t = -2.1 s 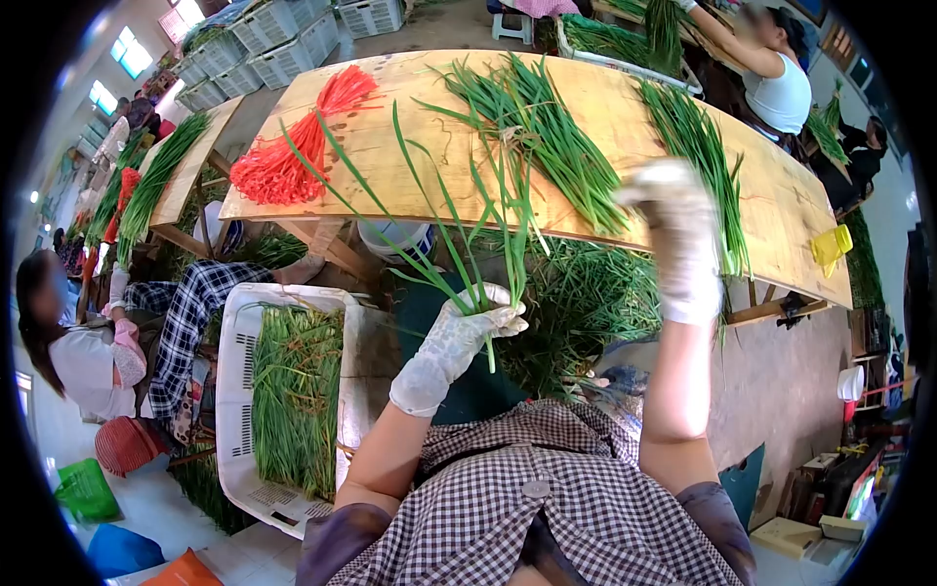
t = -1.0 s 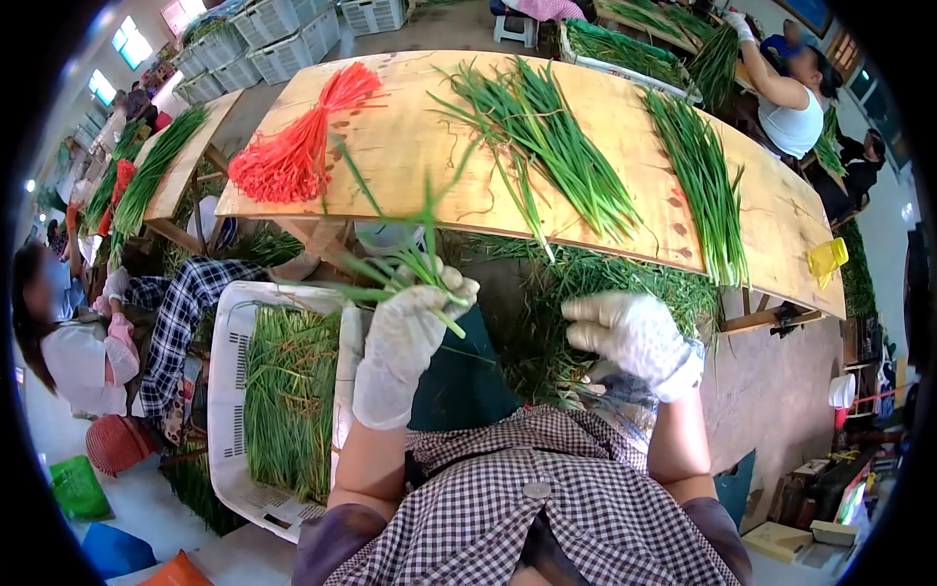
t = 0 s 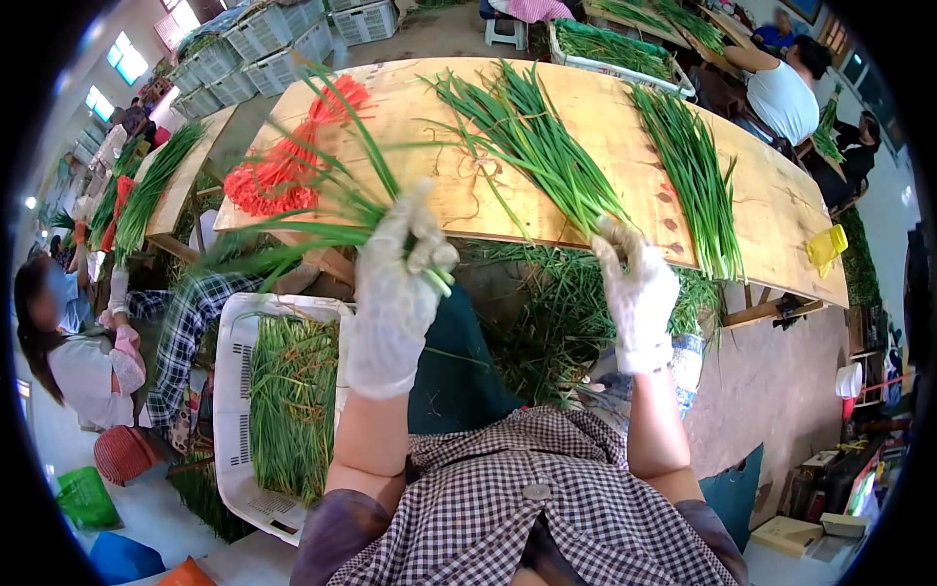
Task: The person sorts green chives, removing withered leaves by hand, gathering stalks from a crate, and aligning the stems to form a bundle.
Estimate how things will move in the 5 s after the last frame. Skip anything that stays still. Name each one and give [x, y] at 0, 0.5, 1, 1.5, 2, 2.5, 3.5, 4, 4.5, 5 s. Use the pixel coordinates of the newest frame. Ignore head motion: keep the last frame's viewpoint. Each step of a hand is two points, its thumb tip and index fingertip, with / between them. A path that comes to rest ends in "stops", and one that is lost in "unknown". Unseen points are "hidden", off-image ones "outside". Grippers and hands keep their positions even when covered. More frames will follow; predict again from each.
bunch of green chives: [359, 220] [462, 240] [455, 246] [453, 235] [409, 228] [419, 231] [453, 231] [396, 236] [470, 263] [473, 256]
left hand: [396, 196]/[417, 189] [509, 252]/[521, 247] [514, 265]/[507, 260] [499, 254]/[496, 232] [444, 222]/[452, 219] [460, 241]/[466, 243] [506, 254]/[501, 252] [450, 246]/[450, 253] [524, 310]/[514, 304] [510, 295]/[516, 291]
right hand: [597, 240]/[610, 228] [572, 291]/[552, 298] [555, 302]/[552, 298] [535, 293]/[530, 277] [578, 247]/[602, 237] [612, 259]/[602, 249] [545, 358]/[536, 361] [582, 280]/[585, 276] [562, 281]/[568, 233] [566, 324]/[568, 316]

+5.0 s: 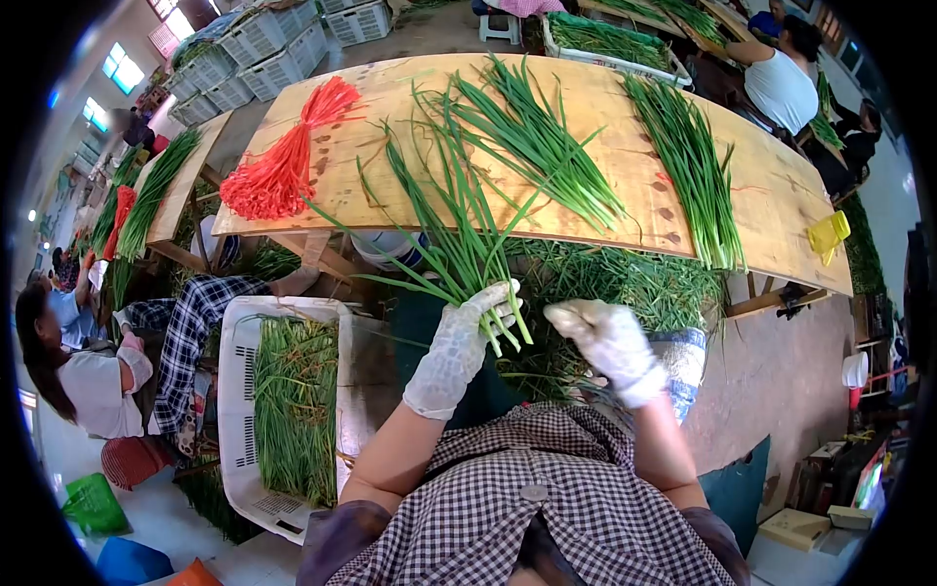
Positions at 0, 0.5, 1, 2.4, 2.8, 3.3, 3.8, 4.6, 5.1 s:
bunch of green chives: [463, 252] [388, 238] [449, 218] [433, 188] [447, 209] [457, 217] [428, 208] [449, 204] [459, 217]
left hand: [501, 291]/[507, 286] [434, 229]/[426, 217] [485, 233]/[491, 236] [481, 203]/[483, 173] [513, 232]/[514, 226] [524, 251]/[516, 243] [491, 225]/[479, 216] [519, 239]/[517, 236] [533, 259]/[518, 253]
right hand: [558, 318]/[560, 310] [559, 370]/[566, 360] [580, 237]/[593, 232] [596, 221]/[613, 211] [587, 246]/[572, 254] [553, 274]/[555, 271] [548, 351]/[546, 345] [587, 250]/[600, 251] [562, 288]/[549, 285]

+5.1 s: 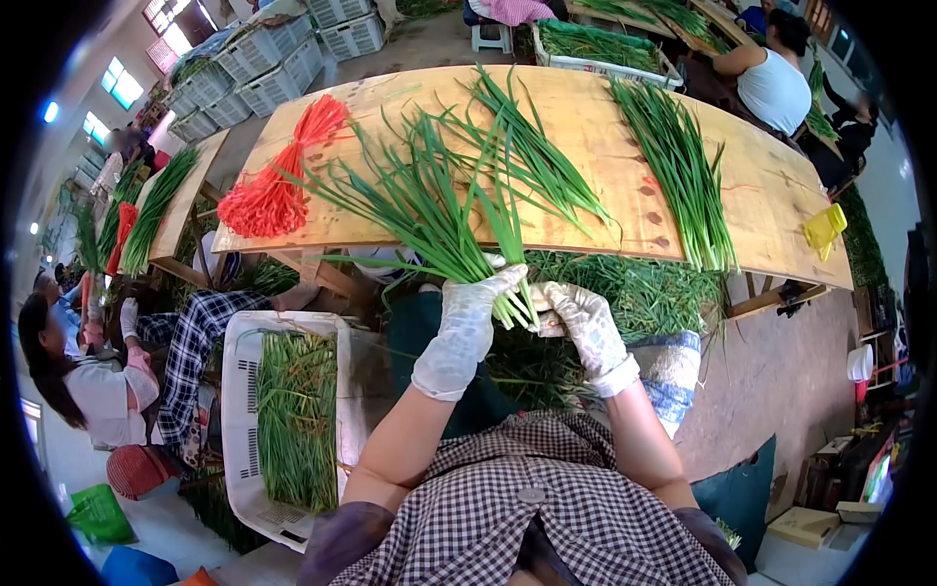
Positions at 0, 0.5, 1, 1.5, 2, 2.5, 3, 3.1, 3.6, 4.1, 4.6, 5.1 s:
bunch of green chives: [442, 231] [437, 231] [449, 225] [443, 221] [461, 233] [463, 240] [460, 210] [469, 219] [466, 218] [457, 222] [457, 237] [421, 220]
loose pile of green chives: [542, 161] [542, 161] [542, 161] [542, 161] [542, 161] [542, 161] [542, 161] [554, 165] [531, 183] stops
left hand: [516, 270]/[502, 264] [508, 273]/[494, 267] [513, 281]/[497, 270] [507, 264]/[494, 235] [515, 280]/[510, 264] [503, 285]/[505, 276] [500, 266]/[511, 242] [503, 271]/[518, 249] [514, 258]/[514, 247] [497, 266]/[496, 255] [503, 285]/[491, 266] [463, 254]/[462, 239]
right hand: [545, 297]/[534, 295] [552, 285]/[534, 289] [532, 303]/[541, 294] [590, 245]/[603, 234] [534, 301]/[533, 296] [543, 328]/[556, 275] [604, 239]/[619, 228] [611, 216]/[622, 210] [550, 303]/[546, 300] [581, 328]/[589, 324] [517, 297]/[517, 291] [553, 274]/[571, 271]

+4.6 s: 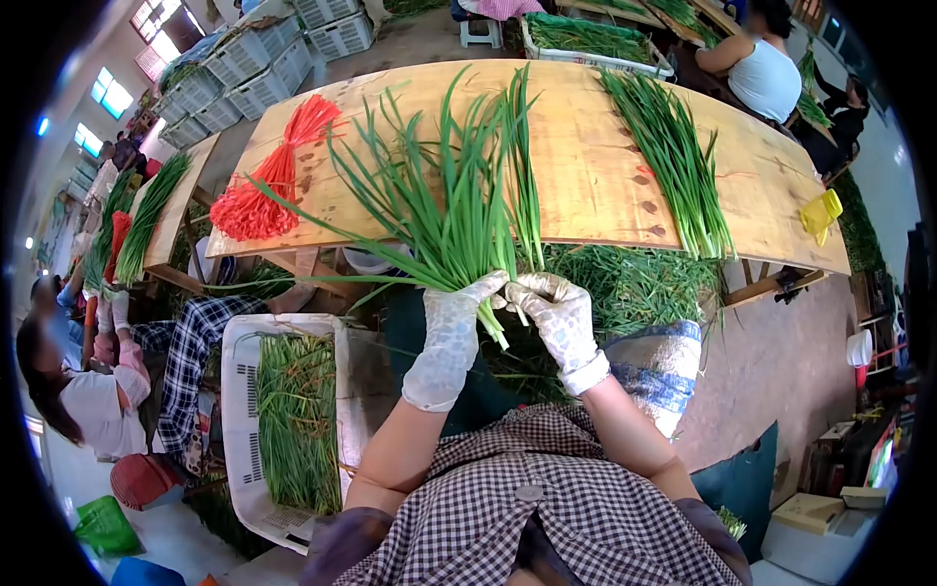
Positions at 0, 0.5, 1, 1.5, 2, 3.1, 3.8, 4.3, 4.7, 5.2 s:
bunch of green chives: [451, 231] [414, 216] [449, 223] [463, 240] [424, 222] [181, 256] [452, 151] [516, 191] [499, 197] [491, 206]
left hand: [499, 278]/[487, 260] [458, 248]/[456, 233] [499, 255]/[487, 236] [518, 289]/[500, 262] [475, 255]/[454, 237] [279, 267]/[252, 245] [500, 188]/[505, 176] [539, 239]/[564, 225] [524, 256]/[551, 236] [519, 267]/[548, 247]
right hand: [513, 290]/[514, 284] [549, 266]/[567, 263] [534, 289]/[534, 279] [555, 319]/[545, 313] [533, 257]/[516, 262] [489, 199]/[492, 191] [541, 273]/[534, 255] [585, 260]/[583, 217] [534, 200]/[531, 191] [510, 219]/[514, 217]

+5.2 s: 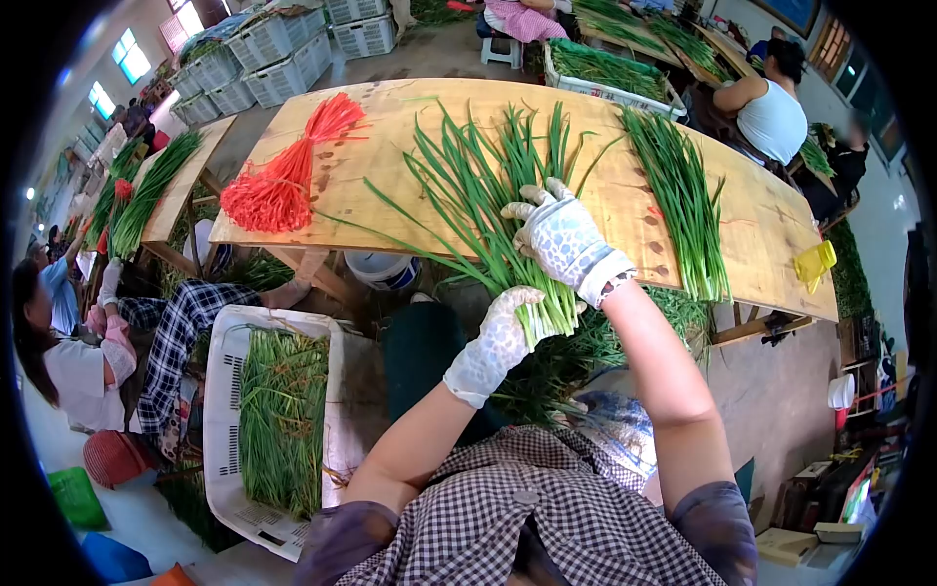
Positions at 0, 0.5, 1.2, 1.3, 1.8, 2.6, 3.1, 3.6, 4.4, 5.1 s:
bunch of green chives: [512, 231] [523, 233] [531, 230] [545, 233] [581, 158] [633, 242] [673, 293] [596, 312] [589, 339] [624, 323]
left hand: [534, 294]/[562, 277] [524, 283]/[558, 270] [557, 277]/[569, 275] [580, 293]/[581, 269] [593, 215]/[603, 207] [552, 387]/[549, 338] [389, 271]/[374, 247] [464, 301]/[455, 273] [492, 250]/[493, 241] [456, 275]/[436, 242]
right hand: [529, 246]/[532, 245] [719, 292]/[706, 255] [599, 292]/[601, 287] [589, 266]/[581, 262] [580, 209]/[595, 162] [608, 328]/[616, 299] [675, 441]/[674, 398] [627, 433]/[629, 403] [645, 454]/[643, 413] [644, 451]/[644, 416]

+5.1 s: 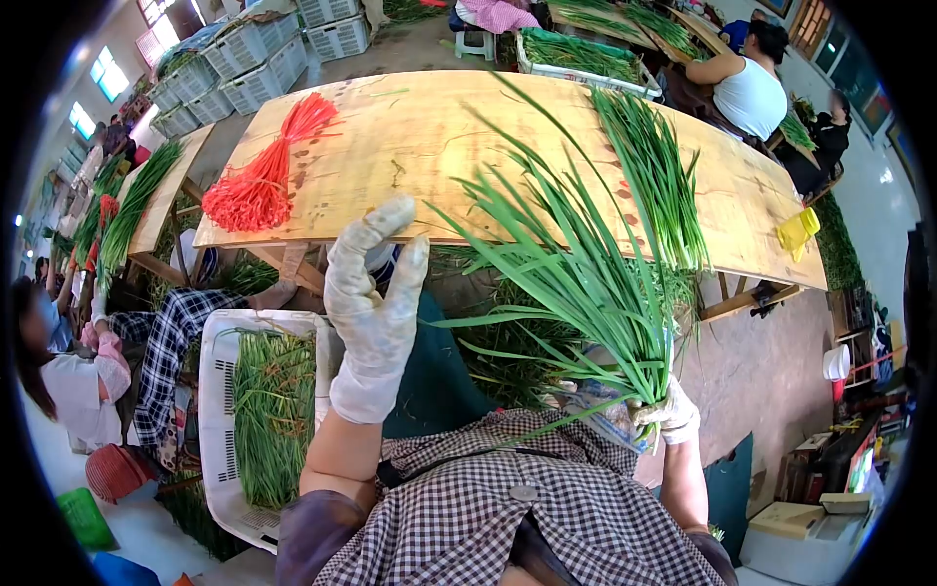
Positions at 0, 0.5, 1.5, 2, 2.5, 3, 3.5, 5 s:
bunch of green chives: [600, 293] [667, 153] [522, 258] [526, 260] [525, 260] [592, 230] [534, 244] [674, 145]
left hand: [417, 246]/[395, 214] [346, 224]/[328, 199] [494, 245]/[489, 236] [501, 245]/[488, 235] [504, 239]/[489, 240] [356, 260]/[362, 263] [477, 318]/[477, 305] [513, 380]/[514, 366]
right hand: [631, 421]/[629, 386] [643, 265]/[661, 230] [575, 346]/[590, 289] [573, 344]/[593, 288] [574, 347]/[593, 289] [607, 286]/[618, 254] [537, 319]/[512, 310] [681, 192]/[696, 184]

